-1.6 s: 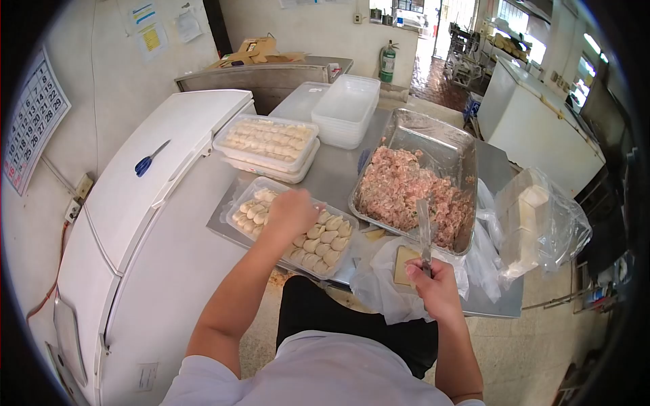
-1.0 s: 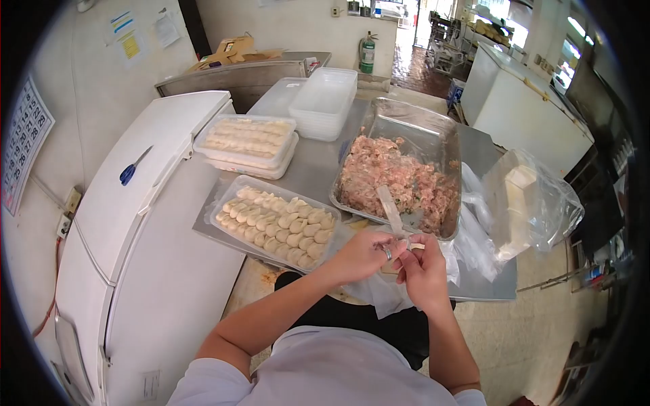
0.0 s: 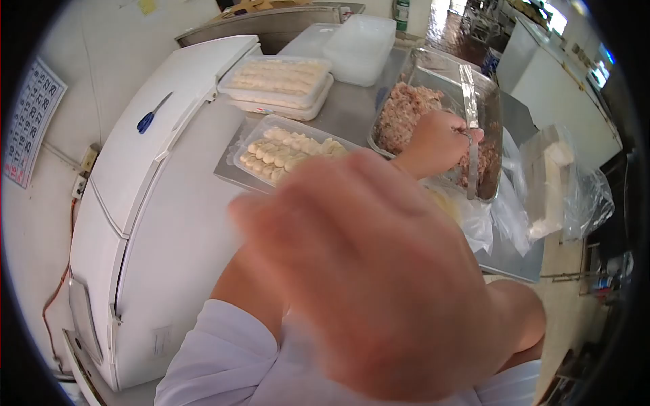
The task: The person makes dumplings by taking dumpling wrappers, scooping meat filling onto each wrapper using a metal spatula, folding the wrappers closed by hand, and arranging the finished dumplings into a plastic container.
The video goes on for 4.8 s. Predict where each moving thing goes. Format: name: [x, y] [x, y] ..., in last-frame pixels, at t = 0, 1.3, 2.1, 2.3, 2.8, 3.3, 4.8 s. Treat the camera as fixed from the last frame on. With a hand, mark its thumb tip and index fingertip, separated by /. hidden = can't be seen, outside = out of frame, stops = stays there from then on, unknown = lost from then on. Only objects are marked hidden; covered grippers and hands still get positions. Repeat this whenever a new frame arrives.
metal spatula: [472, 130] [473, 198] [501, 191] [490, 174] [481, 186] [480, 172] [444, 176]
square dumpling wrapper: [445, 204] [464, 213] [438, 194] [432, 187] [425, 166] [426, 151] [414, 147]
left hand: [480, 138]/[466, 142] [441, 229]/[447, 221] [420, 175]/[431, 185] [407, 166]/[425, 176] [403, 149]/[423, 163] [401, 134]/[422, 142] [383, 133]/[413, 134]
right hand: [333, 299]/[281, 234] [480, 235]/[481, 233] [519, 221]/[517, 208] [515, 197]/[511, 194] [507, 201]/[500, 197] [500, 193]/[495, 180] [470, 216]/[463, 196]

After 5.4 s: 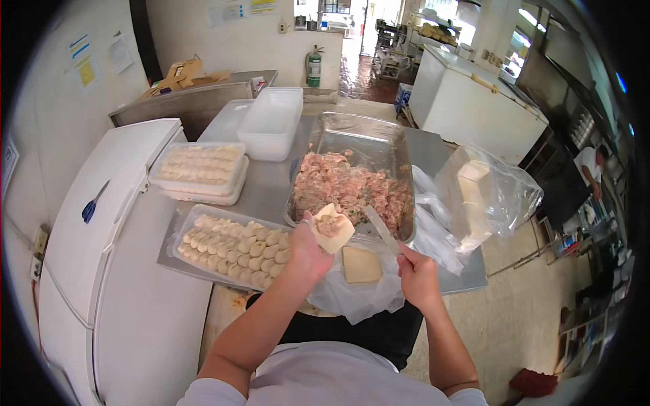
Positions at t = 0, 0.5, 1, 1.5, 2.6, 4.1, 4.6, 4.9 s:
metal spatula: [384, 233] [397, 261] [363, 251] [353, 256] [364, 245] [374, 243] [403, 247] [414, 259]
square dumpling wrapper: [331, 228] [352, 234] [351, 231] [329, 235] [342, 279] hidden hidden hidden
left hand: [306, 215]/[327, 209] [330, 216]/[357, 215] [328, 215]/[349, 217] [337, 254]/[341, 239] [359, 293]/[346, 284] [239, 235]/[227, 241] [371, 277]/[364, 271] [373, 270]/[368, 268]
right hand: [402, 261]/[397, 247] [407, 285]/[402, 268] [393, 280]/[380, 264] [376, 281]/[366, 264] [357, 281]/[355, 281] [367, 277]/[364, 278] [394, 280]/[393, 278] [405, 288]/[403, 286]

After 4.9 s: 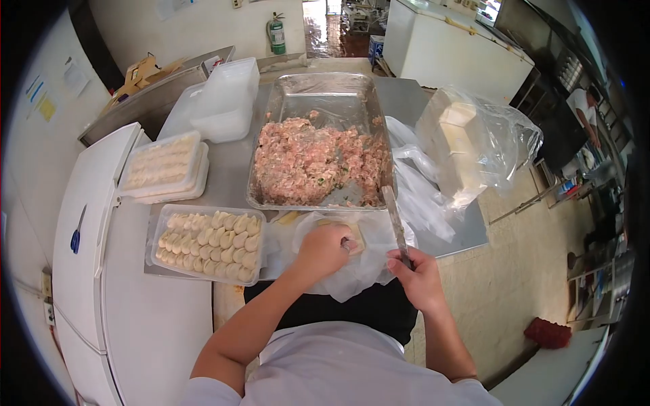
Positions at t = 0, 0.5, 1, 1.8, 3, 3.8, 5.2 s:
metal spatula: [397, 226] [365, 212] [360, 205] [377, 187] [325, 191] [399, 211] [297, 264]
square dumpling wrapper: [347, 235] [347, 239] [341, 239] [290, 215] [308, 187] [313, 196] [257, 243]
left hand: [353, 244]/[347, 242] [344, 238]/[343, 239] [335, 238]/[336, 236] [263, 203]/[284, 198] [282, 175]/[301, 171] [286, 183]/[302, 181] [265, 265]/[270, 246]
right hand: [390, 262]/[389, 259] [358, 247]/[358, 251] [349, 243]/[352, 250] [413, 194]/[405, 193] [369, 212]/[351, 196] [424, 231]/[419, 217] [325, 281]/[310, 273]

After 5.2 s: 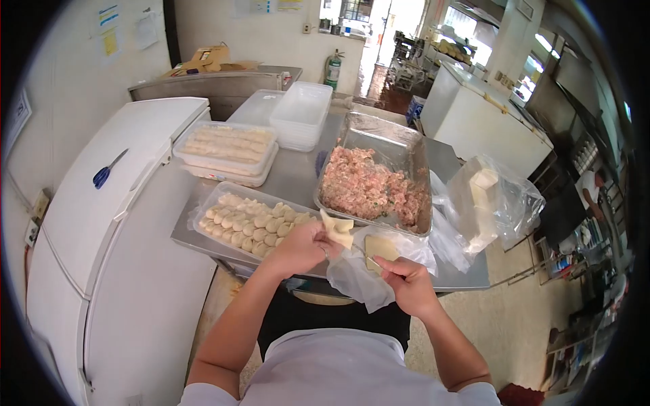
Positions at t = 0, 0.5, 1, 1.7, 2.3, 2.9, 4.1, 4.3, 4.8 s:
metal spatula: [364, 256] [374, 264] [377, 232] [383, 209] [399, 186] [442, 207] [421, 224] [420, 215] [399, 221]
square dumpling wrapper: [337, 230] [319, 258] [345, 277] [253, 193] hidden hidden hidden hidden hidden
square dumpling wrapper: [382, 252] [382, 252] [382, 252] [382, 252] [382, 252] [388, 251] [367, 216] [355, 209] [342, 207]
left hand: [341, 249]/[346, 236] [337, 272]/[325, 257] [363, 290]/[349, 279] [266, 195]/[256, 203] [272, 203]/[261, 208] [406, 257]/[398, 253] [355, 191]/[367, 196] [345, 185]/[360, 189] [328, 186]/[347, 185]
right hand: [382, 274]/[374, 264] [398, 285]/[394, 270] [355, 272]/[354, 271] [379, 240]/[377, 243] [400, 210]/[399, 216] [445, 228]/[441, 232] [446, 230]/[441, 233] [446, 224]/[439, 227] [422, 225]/[417, 228]

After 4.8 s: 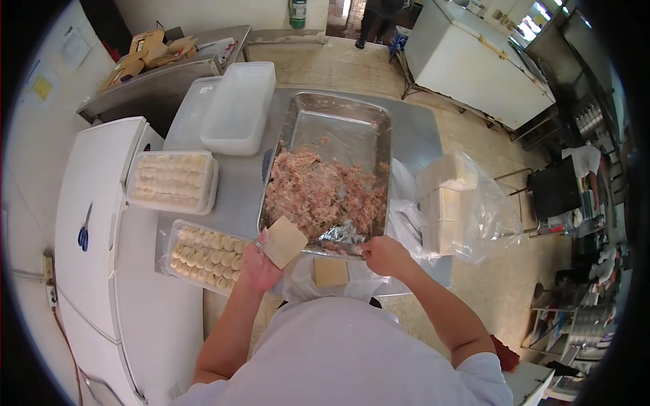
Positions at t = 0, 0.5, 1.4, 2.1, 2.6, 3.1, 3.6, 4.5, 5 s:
metal spatula: [345, 248] [332, 227] [379, 241] [354, 258] [322, 230] [323, 231] [329, 250] [295, 236] [289, 240]
square dumpling wrapper: [283, 242] [318, 222] [293, 224] [291, 245] [308, 220] [307, 217] [304, 231] [284, 278] [192, 242]
left hand: [263, 231]/[283, 224] [294, 210]/[315, 202] [270, 215]/[287, 208] [269, 233]/[287, 228] [279, 211]/[302, 203] [281, 202]/[308, 200] [314, 251]/[313, 232] [299, 285]/[291, 280] [200, 243]/[193, 245]
right hand: [368, 255]/[365, 252] [353, 249]/[344, 233] [412, 252]/[405, 247] [375, 266]/[370, 264] [352, 255]/[337, 238] [357, 256]/[344, 242] [358, 268]/[345, 256] [300, 273]/[301, 275] [294, 277]/[297, 279]

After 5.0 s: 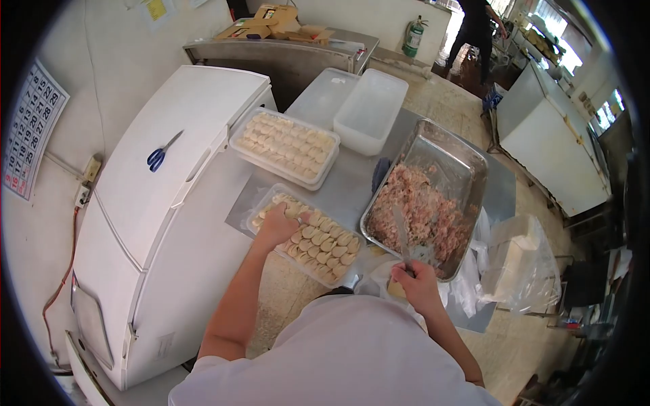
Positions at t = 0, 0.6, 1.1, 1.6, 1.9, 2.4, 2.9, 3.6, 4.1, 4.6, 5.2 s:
metal spatula: [403, 239] [418, 250] [450, 258] [458, 275] [469, 265] [447, 271] [421, 265] [406, 254] [426, 251] [426, 252] [439, 270]
square dumpling wrapper: [396, 287] [396, 287] [396, 287] [403, 284] [391, 272] [390, 269] [358, 241] [344, 241] [383, 227] [408, 229] [398, 250]
left hand: [302, 213]/[291, 212] [307, 221]/[295, 223] [406, 278]/[401, 276] [412, 286]/[410, 285] [396, 267]/[401, 266] [390, 256]/[400, 255] [351, 231]/[365, 228] [335, 230]/[351, 226] [376, 216]/[394, 213] [405, 215]/[419, 214] [416, 268]/[412, 255]
right hand: [395, 271]/[394, 275] [408, 278]/[405, 281] [440, 284]/[438, 286] [451, 300]/[448, 301] [472, 291]/[466, 290] [462, 287]/[459, 286] [442, 280]/[438, 278] [423, 266]/[418, 255] [444, 279]/[438, 261] [439, 274]/[436, 260] [464, 285]/[458, 274]

